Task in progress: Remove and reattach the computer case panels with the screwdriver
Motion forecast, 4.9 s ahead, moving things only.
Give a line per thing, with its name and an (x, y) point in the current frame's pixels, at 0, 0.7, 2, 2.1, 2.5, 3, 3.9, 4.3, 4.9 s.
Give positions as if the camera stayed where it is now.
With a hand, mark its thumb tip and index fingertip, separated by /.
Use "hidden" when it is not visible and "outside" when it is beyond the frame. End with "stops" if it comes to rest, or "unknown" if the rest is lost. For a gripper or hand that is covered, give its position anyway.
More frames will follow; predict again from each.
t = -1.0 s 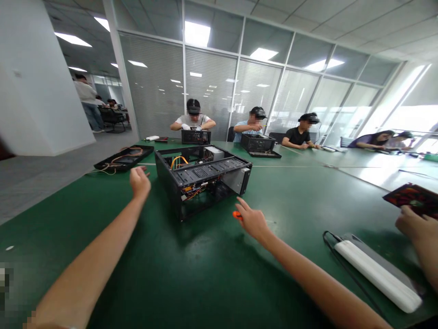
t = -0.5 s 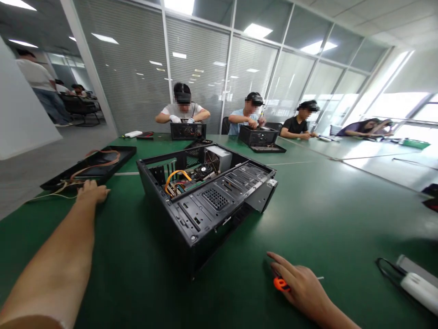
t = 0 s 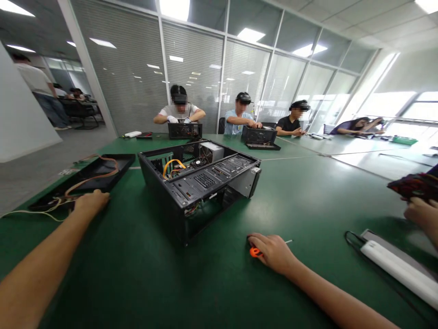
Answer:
orange-handled screwdriver: (255, 252) (273, 302) (329, 289) (328, 289) (376, 288) (314, 263) (225, 227) (226, 226) (221, 221)
black front panel with ribbon cables: (88, 181) hidden (306, 306) outside (301, 324) (276, 283) (277, 284) (278, 287) (280, 287)
left hand: (111, 196)/(108, 198) outside unknown
right hand: (256, 249)/(250, 242) (279, 313)/(268, 296) (334, 299)/(333, 294) (334, 298)/(333, 294) (370, 294)/(363, 288) unknown

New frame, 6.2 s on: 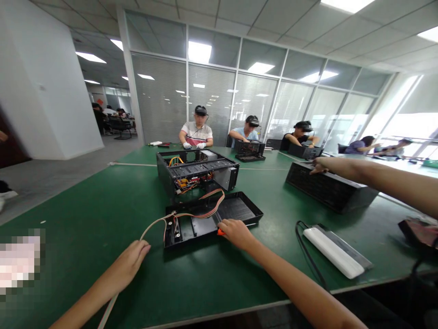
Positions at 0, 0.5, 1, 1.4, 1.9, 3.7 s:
orange-handled screwdriver: (221, 232) (209, 217) (186, 198) (185, 182) (186, 175) (214, 222)
black computer case with orange cables: (197, 174) (195, 171) (191, 164) (192, 157) (195, 154) (196, 144)
black front panel with ribbon cables: (212, 219) (205, 208) (188, 191) (185, 177) (187, 169) (114, 170)
left hand: (149, 248)/(151, 252) (169, 197)/(171, 200) (153, 186)/(155, 190) (161, 193)/(161, 197) (164, 183)/(166, 188) (125, 176)/(127, 177)
right hand: (220, 233)/(221, 229) (206, 222)/(211, 217) (184, 202)/(189, 197) (184, 184)/(187, 182) (186, 176)/(187, 175) (213, 220)/(209, 214)

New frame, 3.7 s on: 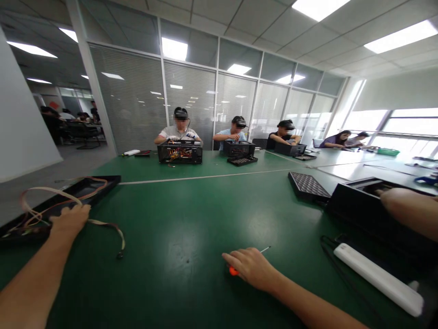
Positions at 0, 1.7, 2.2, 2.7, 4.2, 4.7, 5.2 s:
orange-handled screwdriver: (235, 271) (237, 275) outside hidden hidden hidden (269, 208)
black front panel with ribbon cables: (65, 207) hidden (105, 211) stops
black mesh front panel: (309, 187) (309, 187) hidden hidden (213, 193) (214, 194) (229, 209)
right hand: (233, 267)/(224, 257) (234, 271)/(226, 260) (252, 327)/(244, 311) outside (240, 190)/(242, 190) (240, 181)/(245, 190) (265, 219)/(258, 198)

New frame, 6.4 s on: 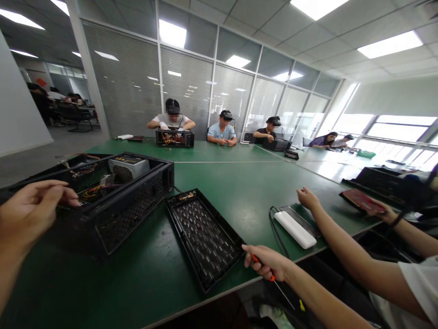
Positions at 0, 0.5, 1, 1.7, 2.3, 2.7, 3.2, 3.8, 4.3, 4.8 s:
orange-handled screwdriver: (266, 270) (238, 195) (210, 169) (203, 173) (200, 174) (199, 173) (201, 172) stops
black mesh front panel: (204, 237) (206, 238) (206, 243) (209, 246) (208, 246) (207, 245) stops
right hand: (247, 246)/(252, 259) (236, 193)/(235, 195) (209, 167)/(208, 167) (197, 176)/(200, 172) (195, 176)/(198, 171) (196, 175)/(199, 173) (197, 174)/(198, 172) (199, 173)/(202, 172) stops

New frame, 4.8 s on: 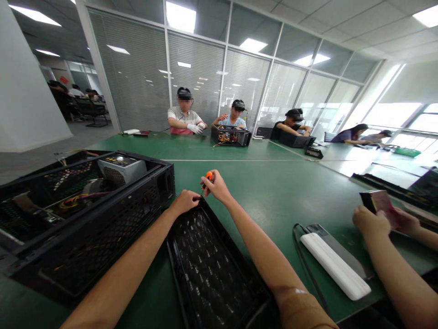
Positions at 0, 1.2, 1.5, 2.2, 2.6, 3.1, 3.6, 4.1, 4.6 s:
orange-handled screwdriver: (209, 178) (247, 246) (241, 313) (203, 285) (190, 238) (172, 193) (172, 179) (172, 181) (181, 228)
black computer case with perforated front: (88, 219) (88, 219) (65, 221) (148, 184) (166, 169) (166, 153) (160, 144) (151, 142) (153, 145)
black mesh front panel: (214, 267) (209, 270) (188, 285) (187, 235) (190, 208) (188, 177) (177, 161) (172, 160) (173, 164)
left hand: (199, 201)/(201, 203) outside/(33, 238) outside (106, 187)/(105, 190) (141, 178)/(143, 182) (144, 195)/(148, 198) (150, 203)/(155, 202) (151, 203)/(156, 201) (147, 203)/(153, 203)
right hand: (202, 179)/(207, 176) (255, 257)/(249, 255) outside/(229, 315) (184, 311)/(206, 271) (176, 249)/(196, 236) (164, 196)/(176, 195) (153, 173)/(163, 172) (152, 174)/(161, 175) (176, 229)/(185, 229)

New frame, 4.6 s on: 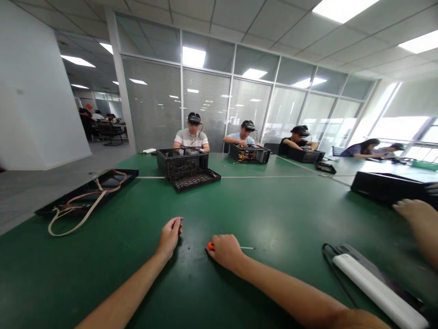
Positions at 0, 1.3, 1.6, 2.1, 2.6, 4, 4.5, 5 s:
orange-handled screwdriver: (212, 246) (231, 274) (231, 273) (231, 274) (196, 233) (197, 200) (228, 279) (229, 269)
left hand: (182, 220)/(184, 220) (185, 229)/(186, 227) (185, 229)/(185, 226) (184, 229)/(185, 227) (183, 228)/(185, 226) (181, 224)/(183, 222) (196, 241)/(197, 235) (199, 247)/(197, 242)
right hand: (208, 247)/(215, 247) (225, 278)/(233, 273) (226, 277)/(234, 273) (225, 278)/(233, 273) (194, 237)/(198, 230) (199, 201)/(194, 195) (227, 284)/(228, 275) (229, 275)/(230, 268)

